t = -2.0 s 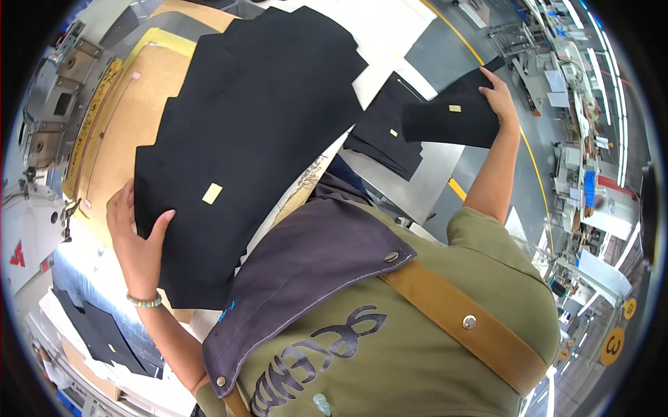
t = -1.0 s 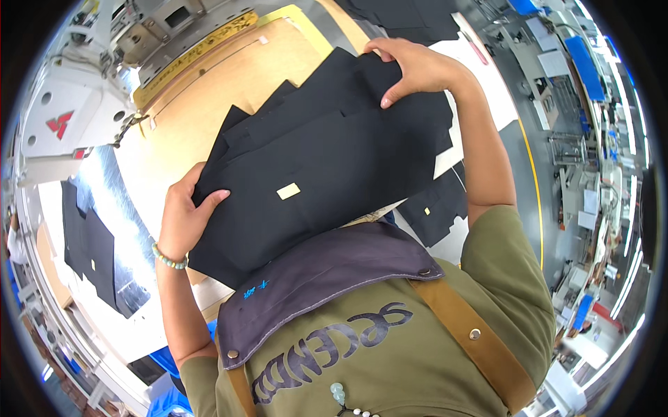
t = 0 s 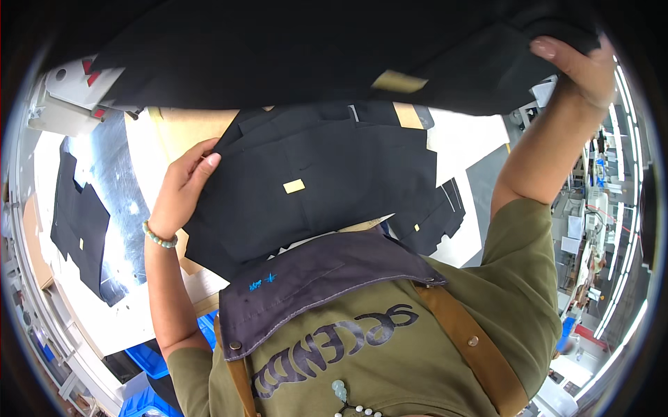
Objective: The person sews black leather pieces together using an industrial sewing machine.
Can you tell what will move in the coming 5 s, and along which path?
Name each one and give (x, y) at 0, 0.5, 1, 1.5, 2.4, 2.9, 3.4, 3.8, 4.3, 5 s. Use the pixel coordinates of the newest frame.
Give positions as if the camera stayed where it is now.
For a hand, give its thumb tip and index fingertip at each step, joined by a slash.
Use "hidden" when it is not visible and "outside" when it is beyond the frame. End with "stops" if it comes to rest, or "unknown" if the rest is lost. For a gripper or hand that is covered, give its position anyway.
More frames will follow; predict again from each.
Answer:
black leather panel with yellow sticker: (315, 144) (267, 202) (256, 191) hidden hidden hidden hidden hidden hidden hidden
black leather panel with yellow sticker: hidden (405, 160) (426, 111) (239, 219) (286, 167) (268, 189) (206, 67) (286, 186) (288, 203) (288, 203)
black leather piece with zipper: (413, 28) (413, 28) (413, 28) (413, 28) (413, 28) (413, 28) (410, 19) outside (350, 58) (283, 35)
left hand: (216, 165)/(214, 149) (167, 153)/(190, 153) (304, 233)/(306, 167) (202, 123)/(219, 123) (171, 132)/(170, 121) (232, 126)/(230, 121) (108, 126)/(105, 111) (259, 132)/(256, 109) (277, 156)/(270, 125) (243, 99)/(252, 79)

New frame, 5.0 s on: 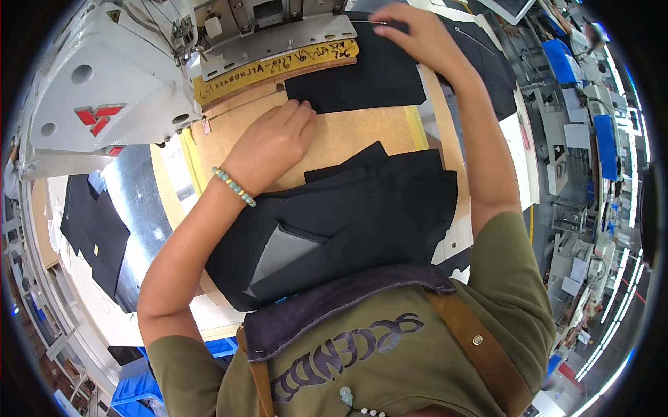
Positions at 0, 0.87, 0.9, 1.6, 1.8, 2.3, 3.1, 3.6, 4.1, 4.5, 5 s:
black leather panel with yellow sticker: (329, 250) (329, 250) (329, 250) (329, 250) (329, 250) (329, 250) (329, 250) (329, 250) (329, 250) (339, 252) (311, 177)
black leather piece with zipper: (357, 78) (289, 92) (289, 92) (276, 102) (277, 101) (279, 99) (280, 98) (280, 101) stops
left hand: (292, 134)/(305, 112) (244, 149)/(251, 124) (243, 150)/(250, 125) (233, 150)/(234, 135) (231, 147)/(233, 133) (232, 147)/(233, 134) (224, 146)/(227, 131) (224, 147)/(228, 133) (285, 261)/(280, 231) (305, 292)/(303, 278) (238, 176)/(233, 167)
right hand: (379, 33)/(374, 22) (375, 105)/(367, 95) (374, 105)/(365, 95) (360, 102)/(352, 94) (360, 103)/(352, 94) (361, 106)/(351, 96) (357, 106)/(350, 95) (355, 104)/(350, 97) (386, 219)/(378, 192) (365, 255)/(363, 241) (330, 116)/(332, 111)

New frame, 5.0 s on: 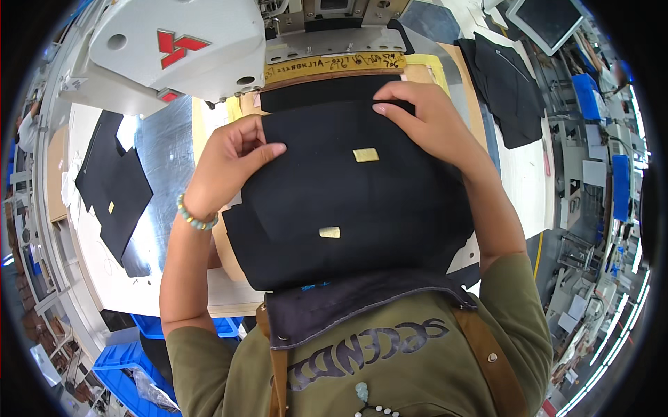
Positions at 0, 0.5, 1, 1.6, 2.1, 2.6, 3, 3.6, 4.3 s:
black leather panel with yellow sticker: (350, 167) (343, 139) (342, 130) (338, 132) (340, 128) stops
left hand: (284, 151)/(279, 141) (274, 128)/(269, 106) (263, 125)/(274, 105) (256, 127)/(272, 106) (257, 128)/(273, 106) (312, 122)/(326, 96) (314, 120)/(324, 93) (312, 121)/(324, 92) (287, 143)/(288, 108)
right hand: (382, 111)/(383, 107) (344, 95)/(347, 93) (341, 80)/(343, 76) (345, 79)/(342, 76) (344, 78)/(346, 76) (342, 78)/(346, 75) (381, 73)/(384, 72) (360, 106)/(340, 93) (360, 108)/(344, 92)

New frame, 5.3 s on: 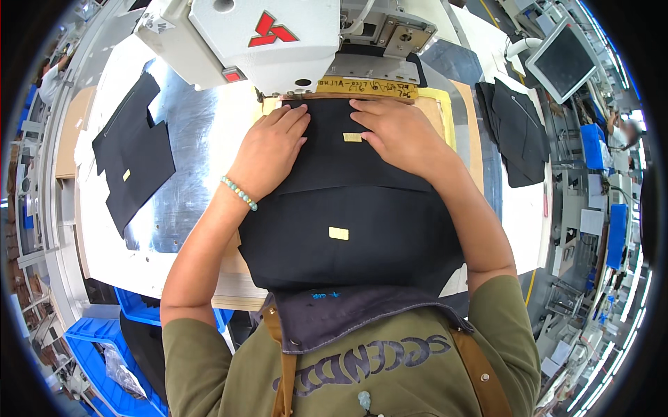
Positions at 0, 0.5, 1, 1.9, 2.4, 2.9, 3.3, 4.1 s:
black leather panel with yellow sticker: (347, 143) (330, 142) (315, 145) (312, 143) (308, 142) (306, 144) (283, 145) (256, 149)
left hand: (300, 140)/(307, 117) (314, 143)/(323, 121) (305, 142)/(313, 119) (297, 139)/(304, 116) (302, 140)/(309, 118) (316, 149)/(321, 130) (200, 146)/(199, 129) (110, 217)/(107, 196)
right hand: (367, 134)/(358, 117) (344, 134)/(340, 119) (326, 135)/(323, 119) (371, 146)/(366, 120) (369, 143)/(366, 122) (366, 143)/(360, 121) (359, 142)/(350, 118) (325, 140)/(319, 121)

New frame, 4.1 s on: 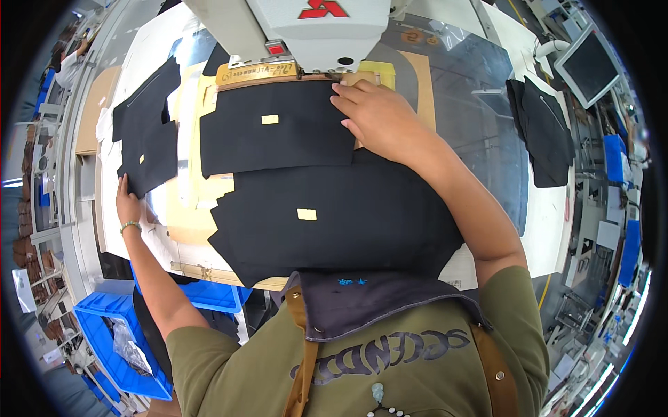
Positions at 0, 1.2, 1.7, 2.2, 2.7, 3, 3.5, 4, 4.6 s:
black leather panel with yellow sticker: (274, 127) (312, 136) (332, 139) (396, 212) (473, 271) (533, 354) (472, 325) (447, 318) (447, 318)
black leather piece with zipper: hidden hidden (341, 71) (396, 117) (504, 186) (573, 340) (496, 311) (478, 302) (478, 302)
black leather piece with zipper: (545, 130) (545, 130) (545, 130) (545, 130) (545, 130) (545, 130) (545, 130) (545, 130) (519, 119)
notched black panel with yellow sticker: (146, 136) (118, 154) stops
left hand: (128, 193)/(125, 173) (228, 154)/(228, 131) (229, 155)/(239, 132) (309, 168)/(292, 168) (335, 185)/(352, 148) (290, 166)/(301, 135) (309, 190)/(318, 147) (325, 211)/(320, 167) (382, 224)/(390, 178)
right hand: (346, 122)/(340, 103) (428, 126)/(434, 112) (396, 97)/(409, 107) (489, 241)/(506, 180) (540, 267)/(567, 242) (569, 366)/(585, 359) (490, 348)/(501, 341) (554, 194)/(562, 180) (535, 104)/(530, 86)

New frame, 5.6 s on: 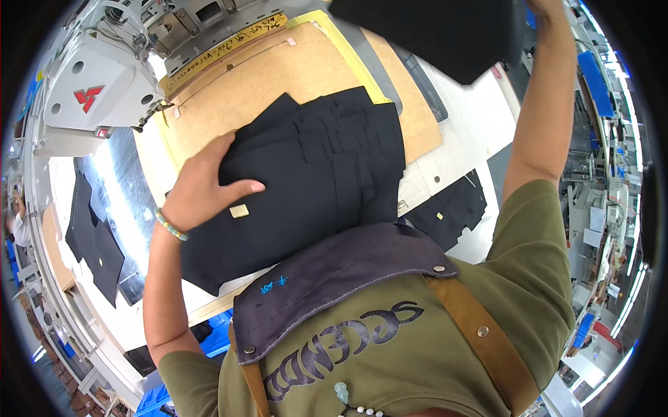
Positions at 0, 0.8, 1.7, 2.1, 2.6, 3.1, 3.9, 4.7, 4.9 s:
black leather piece with zipper: hidden (302, 30) (279, 21) (230, 70) (226, 77) stops
left hand: (254, 188)/(228, 136) (251, 109)/(257, 84) (247, 88)/(257, 63) (205, 120)/(209, 102) (197, 130)/(197, 119) (195, 132)/(197, 117) (192, 134)/(194, 117) (192, 135)/(193, 118) (196, 132)/(198, 115)

